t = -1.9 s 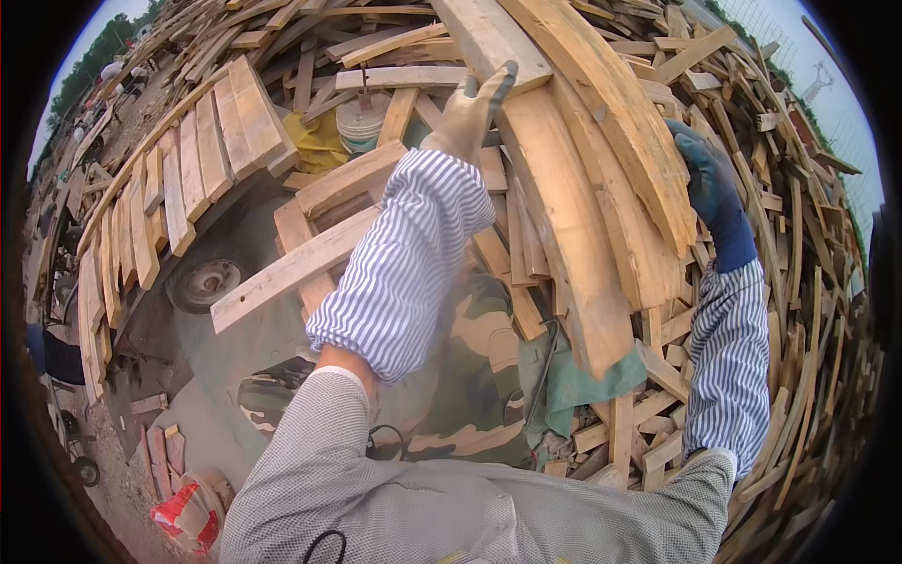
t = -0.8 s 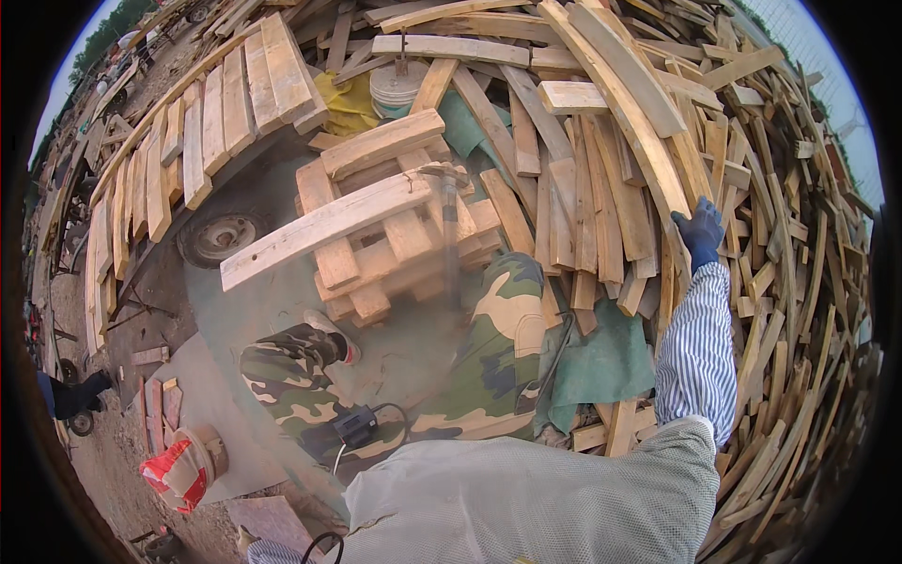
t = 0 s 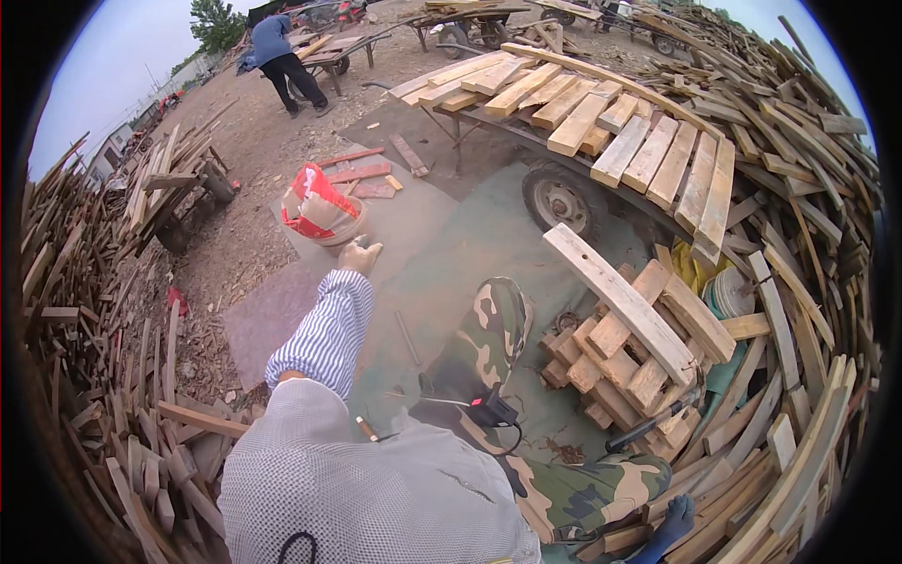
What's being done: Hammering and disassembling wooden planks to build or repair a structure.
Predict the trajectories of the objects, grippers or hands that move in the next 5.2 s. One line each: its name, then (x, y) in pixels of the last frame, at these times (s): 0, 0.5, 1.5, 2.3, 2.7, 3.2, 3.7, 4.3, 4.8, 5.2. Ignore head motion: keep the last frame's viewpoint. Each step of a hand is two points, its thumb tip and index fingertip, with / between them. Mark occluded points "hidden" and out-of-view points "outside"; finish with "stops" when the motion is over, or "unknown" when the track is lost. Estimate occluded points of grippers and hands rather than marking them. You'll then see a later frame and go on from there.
left hand: (377, 247)/(366, 239) (368, 349)/(355, 346) (390, 403)/(381, 402) (222, 250)/(200, 241) (234, 239)/(209, 232) (233, 225)/(202, 220) (215, 199)/(196, 194) (300, 219)/(286, 213) (397, 95)/(397, 101) (434, 64)/(434, 85)
right hand: (680, 498)/(682, 493) (706, 427)/(709, 414) (690, 398)/(690, 387) (690, 397)/(688, 372) (709, 384)/(706, 371) (705, 385)/(702, 371) (702, 392)/(698, 380) (704, 414)/(704, 402) (729, 328)/(726, 319) (714, 233)/(709, 222)

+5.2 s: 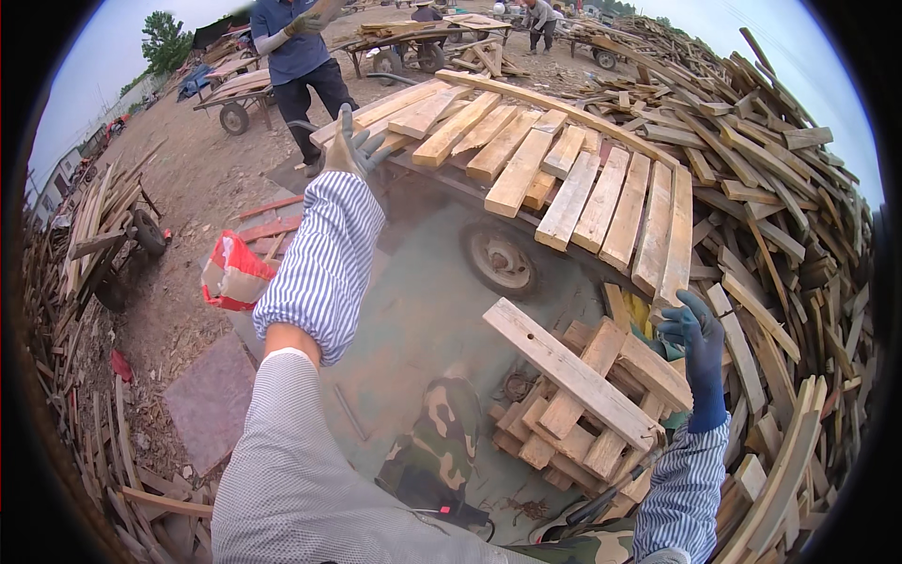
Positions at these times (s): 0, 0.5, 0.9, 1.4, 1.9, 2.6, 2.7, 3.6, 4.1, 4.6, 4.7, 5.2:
claw hammer: (615, 488) (615, 488) (615, 488) (615, 488) (615, 488) (615, 488) (615, 488) (652, 481) (638, 478) (663, 484) (656, 475) (670, 494)
pale plank with nails and a knot hole: (575, 372) (575, 372) (575, 372) (575, 372) (575, 372) (575, 372) (575, 372) (567, 373) (564, 372) (564, 371) (570, 370) (547, 356)
long tan wooden plank: hidden hidden (758, 526) (758, 526) outside (739, 551) outside stops
left hand: (347, 106)/(351, 127) (438, 96)/(447, 116) (538, 231)/(541, 235) (567, 377)/(586, 309) (465, 313)/(476, 278) (554, 415)/(573, 377) (566, 415)/(582, 379) (593, 422)/(620, 384) (592, 418)/(621, 382) (592, 420)/(618, 384) (597, 418)/(625, 384) (596, 408)/(598, 389)
right hand: (684, 313)/(678, 294) (699, 311)/(684, 299) (629, 454)/(623, 443) (622, 503)/(642, 494) outside outside (672, 549)/(687, 536) (621, 493)/(619, 494) (604, 487)/(595, 490) (620, 493)/(612, 495) (616, 475)/(608, 478) (634, 523)/(633, 524)

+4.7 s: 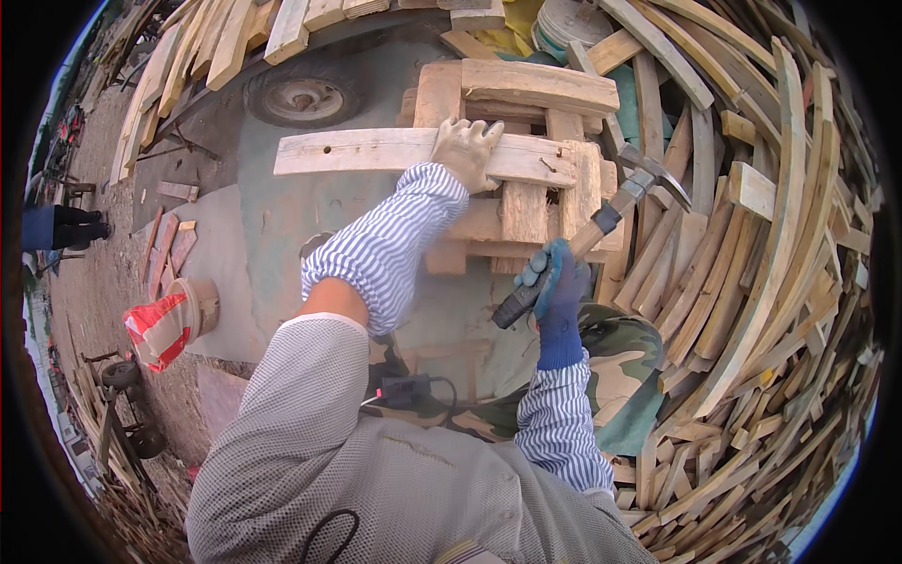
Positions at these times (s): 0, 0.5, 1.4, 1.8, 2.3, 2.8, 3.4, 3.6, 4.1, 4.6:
claw hammer: (598, 227) (620, 266) (651, 491) (496, 551) (567, 512) outside (362, 466) (429, 396) (487, 248) (384, 177)
pale plank with nails and a knot hole: (423, 149) (397, 152) (220, 142) (239, 112) (311, 91) (288, 93) (333, 57) (305, 90) (330, 86) (306, 60)
left hand: (494, 179)/(499, 122) (489, 168)/(482, 145) (137, 90)/(118, 62) (155, 125)/(147, 101) (317, 139)/(274, 90) (283, 153)/(252, 102) (350, 110)/(292, 65) (238, 158)/(256, 45) unknown
right hand: (552, 243)/(544, 250) (615, 299)/(617, 298) (635, 391)/(633, 375) (573, 397)/(575, 369) (613, 324)/(625, 282) (540, 317)/(551, 288) (538, 229)/(539, 189) (544, 208)/(546, 174) (545, 306)/(554, 293) (469, 291)/(484, 294)

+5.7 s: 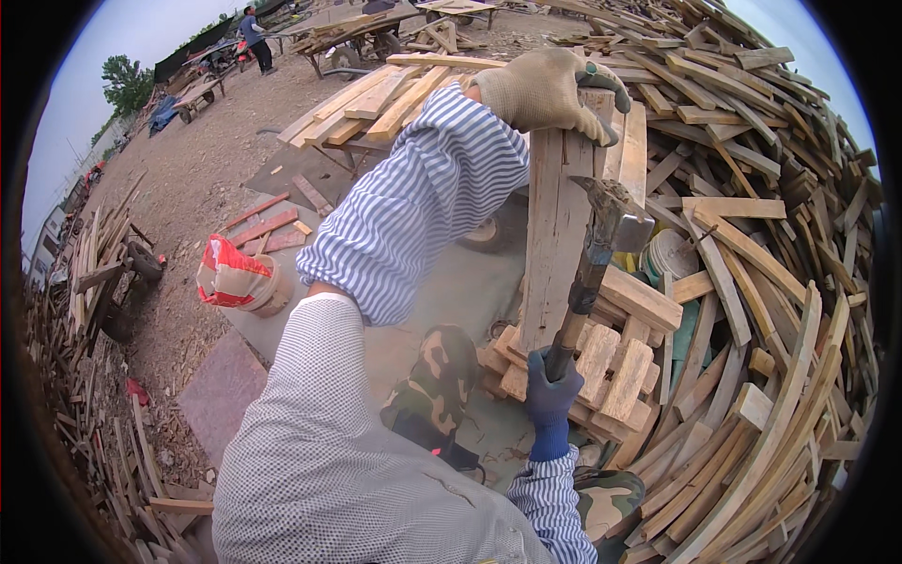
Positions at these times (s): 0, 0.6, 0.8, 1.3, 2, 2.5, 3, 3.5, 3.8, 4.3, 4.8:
claw hammer: (582, 296) (542, 296) (535, 308) (657, 380) (659, 367) (633, 331) (592, 317) (652, 345) (665, 357) (665, 365) (681, 387)
pale plank with nails and a knot hole: (558, 219) (543, 186) (536, 205) (621, 318) (596, 317) (569, 340) (556, 326) (569, 332) (573, 336) (584, 318) (585, 339)
left hand: (604, 146)/(615, 107) (568, 141)/(595, 107) (572, 148)/(602, 108) (717, 223)/(731, 188) (666, 222)/(670, 192) (610, 274)/(614, 254) (592, 282)/(595, 266) (571, 279)/(575, 259) (545, 289)/(550, 264) (525, 272)/(528, 246) (502, 279)/(505, 249)
right hand: (534, 355)/(540, 358) (514, 322)/(523, 324) (512, 331)/(521, 330) (572, 445)/(577, 445) (579, 446)/(582, 445) (576, 381)/(581, 381) (559, 331)/(564, 329) (584, 391)/(591, 385) (581, 403)/(583, 400) (578, 404)/(580, 398) (584, 432)/(583, 426)

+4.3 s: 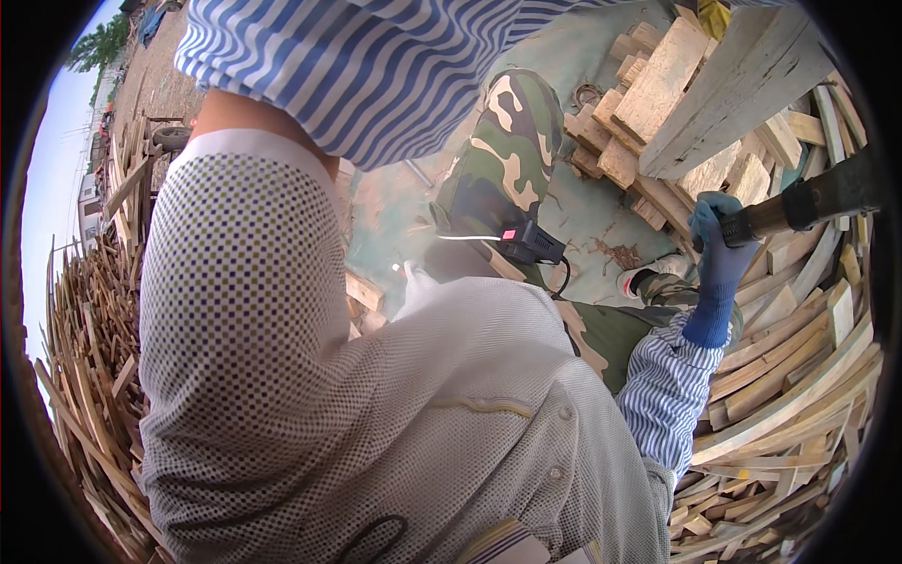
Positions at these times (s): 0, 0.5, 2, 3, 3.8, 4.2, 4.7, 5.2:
claw hammer: (803, 206) (815, 247) (763, 194) (797, 230) (764, 232) (749, 162) (755, 144) (778, 189)
pale plank with nails and a knot hole: (740, 87) (752, 114) (796, 95) (801, 84) (791, 117) (800, 91) (807, 80) (800, 138)
right hand: (701, 209)/(702, 201) (702, 249)/(701, 240) (678, 202)/(680, 202) (724, 265)/(732, 267) (694, 245)/(695, 254) (688, 165)/(687, 172) (699, 142)/(697, 150) (713, 178)/(711, 182)

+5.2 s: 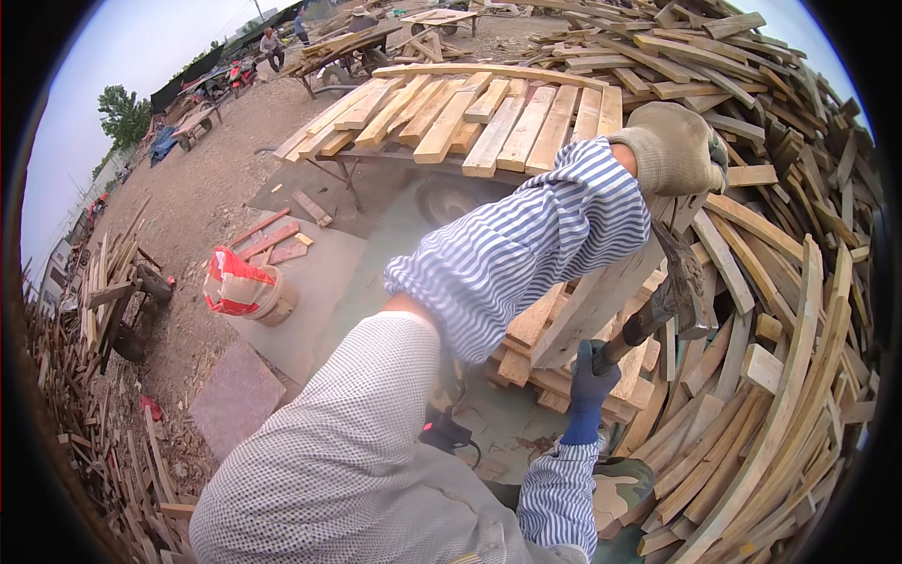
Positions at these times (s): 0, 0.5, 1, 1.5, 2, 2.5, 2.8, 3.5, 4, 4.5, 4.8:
claw hammer: (641, 324) (646, 326) (618, 303) (646, 336) (623, 316) (584, 300) (598, 296) (598, 348) (678, 469) (667, 457) (651, 449)
pale plank with nails and a knot hole: (616, 279) (575, 276) (575, 234) (576, 250) (561, 251) (567, 204) (573, 222) (587, 233) (488, 265) (388, 181) (492, 119)
left hand: (713, 180)/(708, 163) (679, 162)/(676, 147) (626, 133)/(612, 125) (641, 145)/(637, 128) (622, 144)/(615, 124) (616, 133)/(609, 120) (622, 128)/(620, 117) (651, 143)/(651, 125) (482, 191)/(481, 168) (260, 181)/(263, 169) (458, 172)/(453, 167)
right hand: (582, 346)/(583, 350) (586, 380)/(590, 382) (556, 330)/(559, 331) (595, 429)/(605, 420) (580, 381)/(585, 386) (540, 324)/(544, 328) (554, 328)/(556, 331) (552, 384)/(557, 381) (618, 490)/(621, 491) (611, 483)/(613, 483) (609, 482)/(611, 484)

